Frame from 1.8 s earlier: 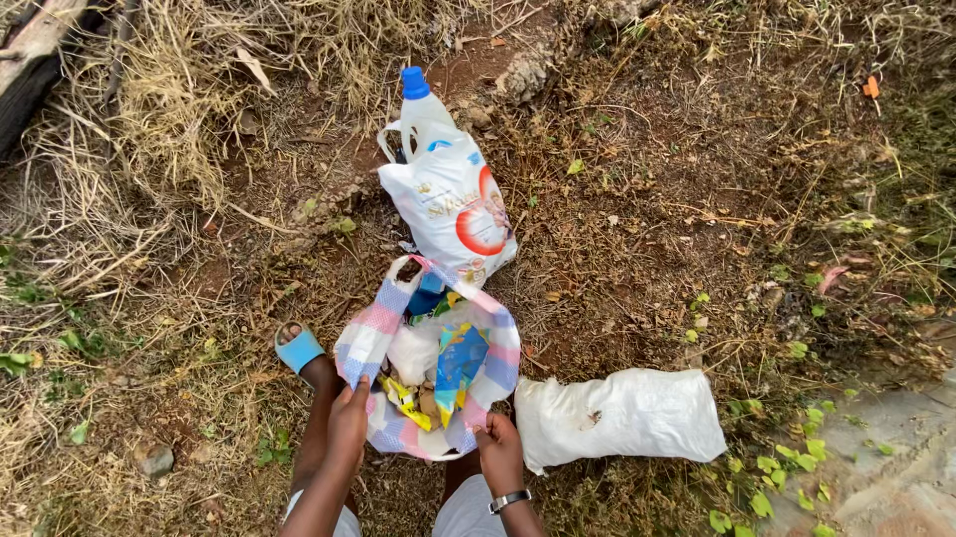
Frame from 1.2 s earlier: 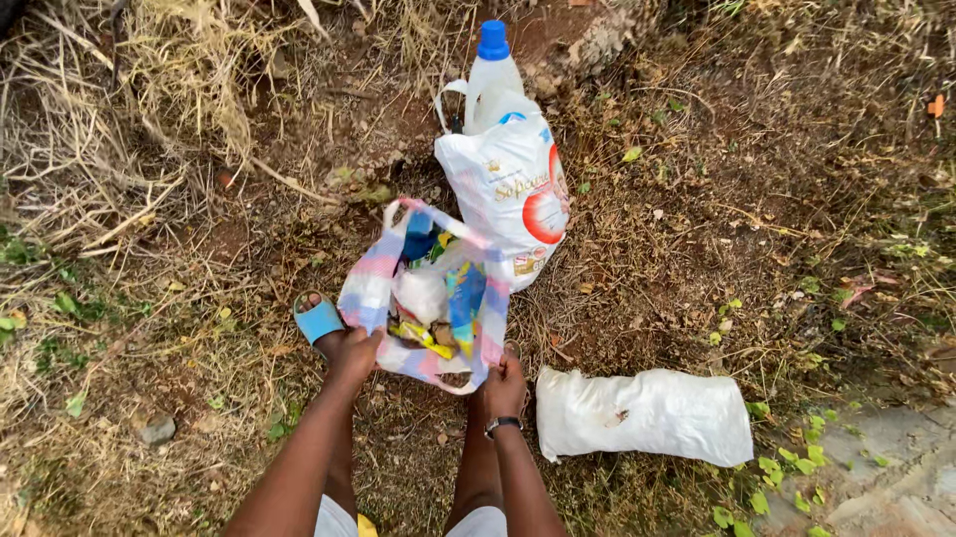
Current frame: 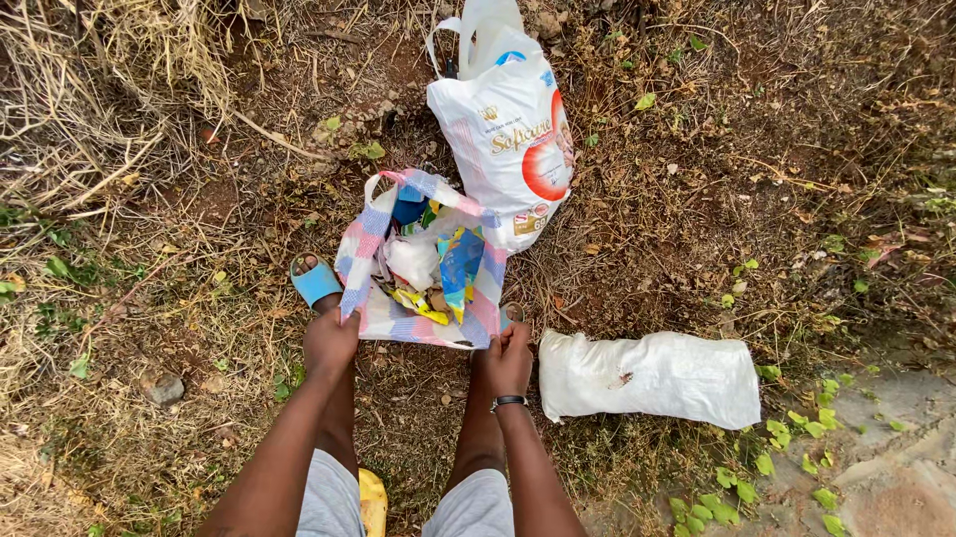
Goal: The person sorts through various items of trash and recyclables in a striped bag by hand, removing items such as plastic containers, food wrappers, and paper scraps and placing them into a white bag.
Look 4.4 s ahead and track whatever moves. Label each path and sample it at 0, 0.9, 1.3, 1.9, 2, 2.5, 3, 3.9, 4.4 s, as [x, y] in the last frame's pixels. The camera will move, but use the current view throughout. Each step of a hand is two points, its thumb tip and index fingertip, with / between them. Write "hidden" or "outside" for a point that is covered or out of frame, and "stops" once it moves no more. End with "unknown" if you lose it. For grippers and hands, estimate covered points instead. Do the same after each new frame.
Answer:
pink, blue and white striped bag: [423, 264] [418, 256] [428, 256] [424, 261] [422, 259] [403, 230] stops
blue and yellow snack wrapper: [460, 268] [460, 268] [460, 268] [470, 288] [476, 291] [487, 275] [482, 286] [427, 329] [472, 328]
left hand: [357, 311]/[354, 317] [343, 298]/[348, 311] [369, 301]/[371, 313] [384, 304]/[372, 309] [388, 305]/[364, 301] [444, 316]/[445, 297] [443, 313]/[442, 302] [451, 318]/[455, 287] [477, 319]/[456, 294]
right hand: [495, 337]/[509, 332] [494, 333]/[493, 317] [480, 297]/[487, 267] [468, 287]/[470, 282] [476, 295]/[483, 296] [521, 285]/[517, 276] [527, 290]/[531, 284] [481, 331]/[475, 314] [499, 355]/[531, 309]

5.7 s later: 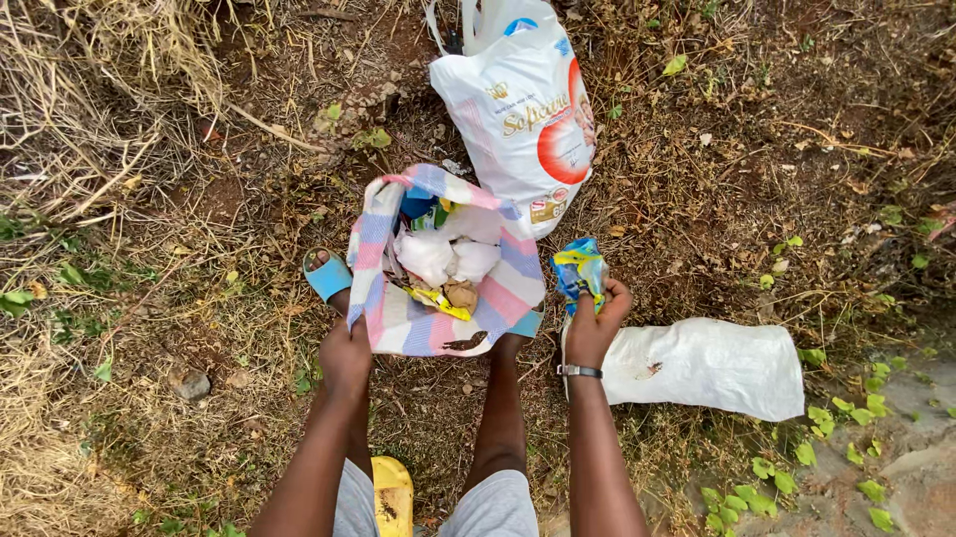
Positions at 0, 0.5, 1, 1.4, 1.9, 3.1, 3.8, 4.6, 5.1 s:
pink, blue and white striped bag: [444, 268] [413, 261] [400, 254] [398, 265] [374, 248] [382, 222] stops
blue and yellow snack wrapper: [580, 273] [451, 161] [349, 134] stops
yellow and green Waves wrapper: [436, 213] [436, 213] [436, 213] [436, 213] [417, 239] [409, 261] [421, 272] [419, 304] [419, 279]
crumpled translucent plastic bag: hidden hidden hidden hidden hidden [429, 332] [456, 343] [465, 320] [469, 308]
left hand: [360, 319]/[358, 321] [323, 328]/[326, 332] [330, 327]/[329, 339] [344, 335]/[341, 344] [336, 322]/[325, 329] [377, 275]/[390, 273] [404, 261]/[399, 256] [390, 271]/[395, 287] [371, 253]/[368, 281]
right hand: [585, 294]/[606, 280] [475, 183]/[486, 168] [452, 154]/[451, 133] [430, 253]/[421, 224] [435, 254]/[429, 243] [442, 298]/[439, 290] [461, 290]/[461, 290] [444, 275]/[447, 269] [472, 243]/[473, 242]

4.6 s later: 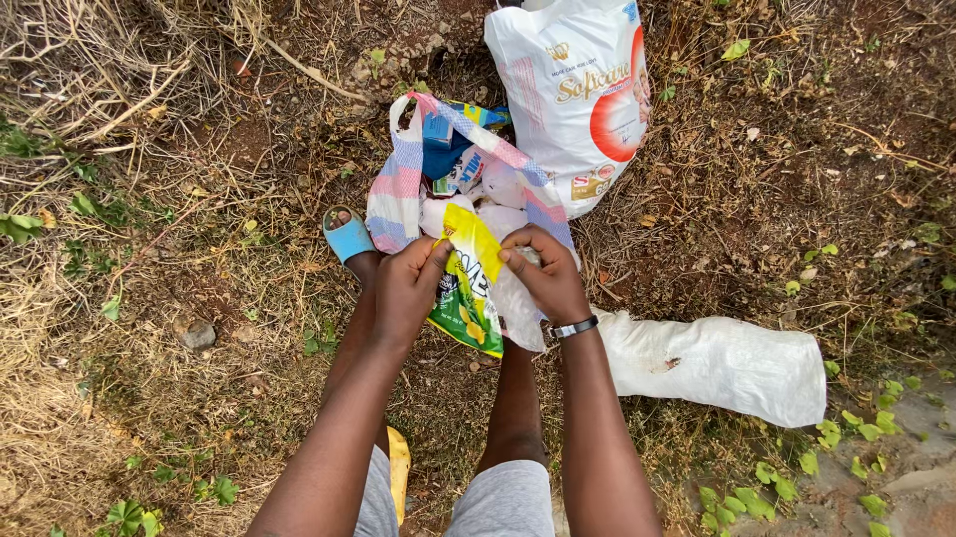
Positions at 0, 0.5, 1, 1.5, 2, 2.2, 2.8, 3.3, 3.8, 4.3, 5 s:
pink, blue and white striped bag: [463, 191] [463, 191] [463, 191] [463, 191] [463, 191] [463, 191] [463, 191] [463, 205] [452, 207] [432, 183] [463, 189]
yellow and green Waves wrapper: [468, 283] [470, 257] [477, 214] [478, 217] [489, 241] [462, 218] [539, 80] [500, 97] [489, 113] stops
crumpled translucent plastic bag: [517, 306] [523, 294] [516, 282] [519, 292] [519, 290] hidden hidden hidden [366, 51] stops
small blue and white carton: hidden hidden hidden hidden hidden hidden hidden [428, 122] [428, 122] [450, 162] [479, 217]
left hand: [448, 246]/[449, 265] [430, 226]/[421, 255] [429, 200]/[439, 223] [422, 202]/[446, 210] [483, 238]/[477, 203] [460, 214]/[430, 176] [456, 155]/[417, 84] [380, 188]/[367, 188] [382, 185]/[375, 185] [407, 186]/[397, 182] [435, 220]/[423, 166]
right hand: [501, 257]/[503, 250] [534, 226]/[535, 225] [520, 231]/[526, 206] [510, 234]/[520, 213] [519, 240]/[529, 214] [505, 223]/[518, 191] [556, 119]/[575, 85] [517, 126]/[542, 72] [523, 110]/[529, 107] [437, 119]/[436, 98] [498, 235]/[516, 199]

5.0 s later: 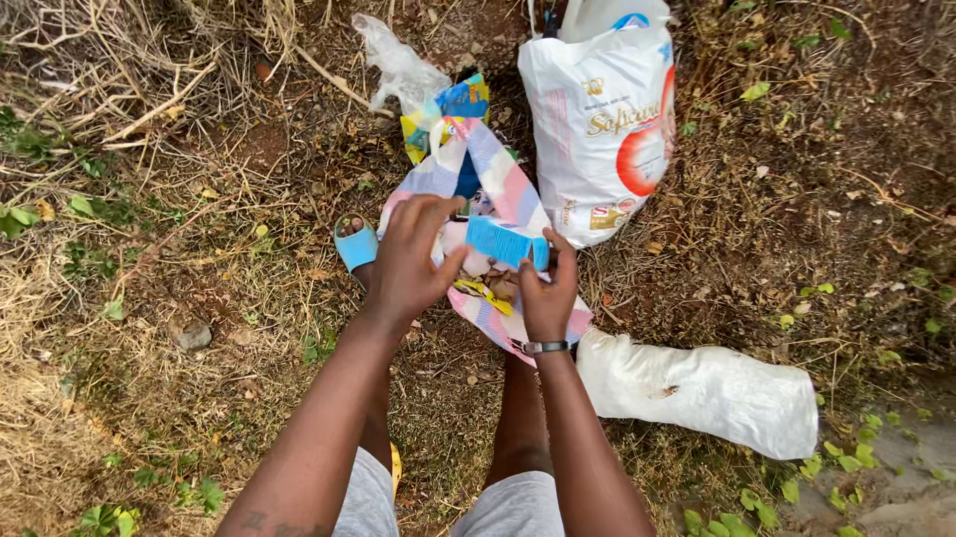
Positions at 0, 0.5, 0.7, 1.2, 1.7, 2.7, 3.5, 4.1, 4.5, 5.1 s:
small blue and white carton: [506, 245] [544, 288] [560, 290] [541, 274] [530, 278] [516, 263] [509, 259] [512, 258] stops
small orange bottle with white cap: hidden hidden [554, 294] [537, 274] [558, 272] [600, 268] [592, 269] [622, 268] [610, 260] [632, 279]
left hand: [468, 249]/[462, 197] [516, 290]/[538, 251] [540, 314]/[554, 252] [504, 291]/[526, 233] [480, 292]/[513, 237] [477, 288]/[496, 229] [473, 282]/[488, 225] [470, 282]/[482, 224] stops
right hand: [523, 263]/[543, 229] [594, 284]/[587, 289] [596, 270]/[601, 307] [596, 284]/[607, 287] [543, 294]/[552, 267] [639, 277]/[634, 257] [642, 273]/[626, 270] [658, 286]/[663, 261] [633, 297]/[651, 267] [680, 295]/[675, 258]

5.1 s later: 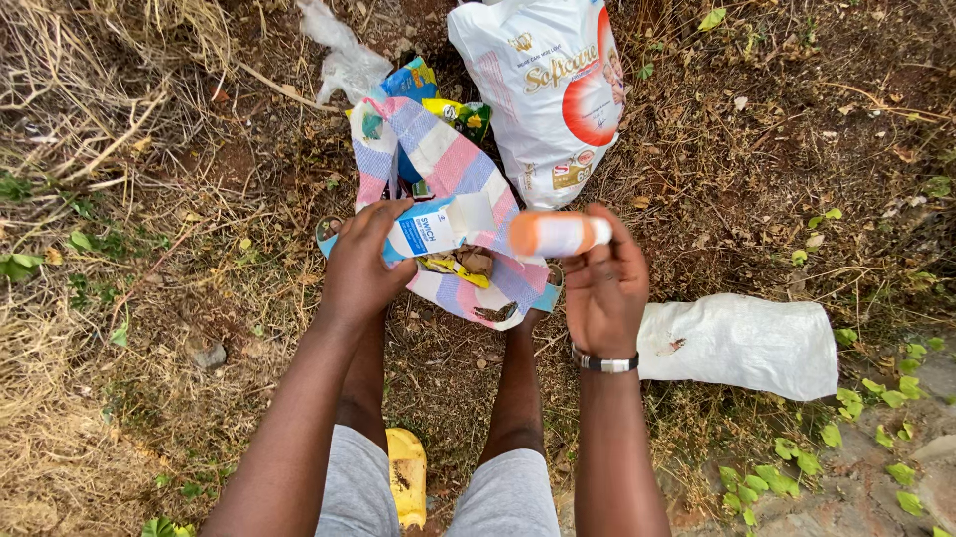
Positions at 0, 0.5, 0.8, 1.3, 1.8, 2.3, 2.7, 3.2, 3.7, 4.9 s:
pink, blue and white striped bag: [448, 198] [448, 198] [448, 198] [448, 198] [448, 198] [448, 198] [448, 198] [448, 198] [448, 198] [422, 196]
small blue and white carton: [432, 228] [433, 227] [435, 252] [443, 228] [458, 247] [453, 171] [445, 78] stops
small orange bottle with white cap: [557, 234] [573, 230] [569, 266] [540, 238] [531, 233] [559, 231] [528, 231] [432, 258] [451, 253] hidden
left hand: [409, 262]/[405, 201] [411, 264]/[413, 199] [434, 268]/[433, 208] [439, 271]/[425, 216] [444, 281]/[440, 219] [448, 191]/[449, 201] [500, 256]/[500, 184] [423, 274]/[423, 247] [433, 295]/[421, 245] [362, 260]/[370, 266]
right hand: [603, 242]/[600, 206] [607, 241]/[582, 220] [610, 245]/[578, 215] [583, 247]/[588, 220] [560, 240]/[574, 217] [599, 245]/[605, 226] [555, 237]/[570, 218] [482, 261]/[482, 249] [446, 261]/[450, 236] [468, 190]/[472, 173]

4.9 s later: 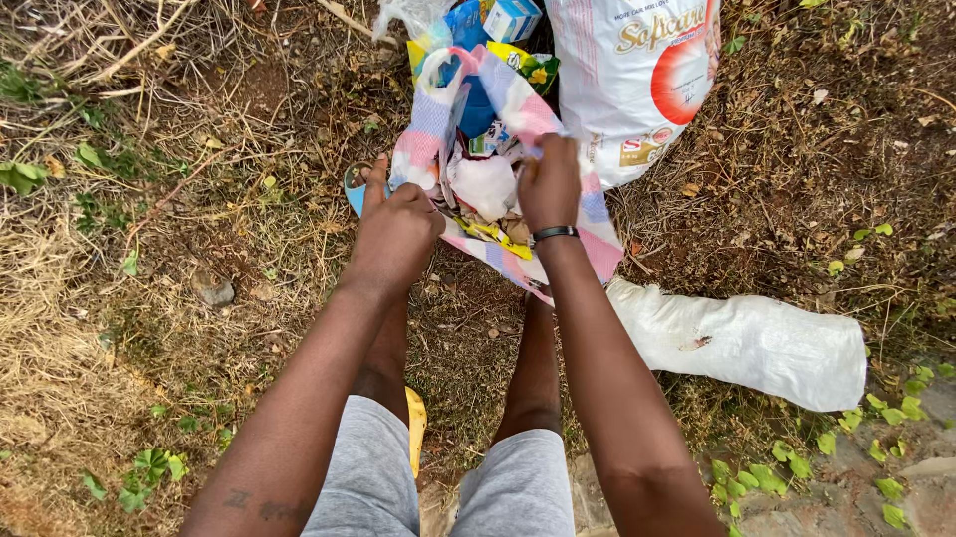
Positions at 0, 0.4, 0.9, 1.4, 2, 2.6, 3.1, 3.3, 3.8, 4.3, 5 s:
pink, blue and white striped bag: [496, 167] [487, 158] [489, 174] [495, 174] [496, 177] [496, 177] [496, 177] [496, 177] [484, 144] [487, 150] [479, 153]
flat clear plastic wrapper: hidden hidden hidden [470, 169] [491, 184] [471, 196] [512, 122] [555, 85] [550, 61] [528, 65] [468, 41]
left hand: [419, 230]/[428, 238] [426, 239]/[442, 235] [423, 252]/[435, 251] [424, 258]/[434, 254] [490, 242]/[462, 193] [433, 207]/[450, 182] [501, 200]/[500, 144] [506, 219]/[512, 182] [429, 177]/[419, 185] [426, 181]/[415, 192] [429, 193]/[417, 201]
right hand: [532, 164]/[539, 145] [454, 173]/[464, 158] [458, 192]/[456, 182] [475, 178]/[479, 179] [525, 249]/[527, 249] [512, 274]/[519, 253] [494, 186]/[519, 149] [573, 118]/[572, 106] [553, 94]/[565, 97] [554, 112]/[547, 98] [466, 152]/[470, 127]

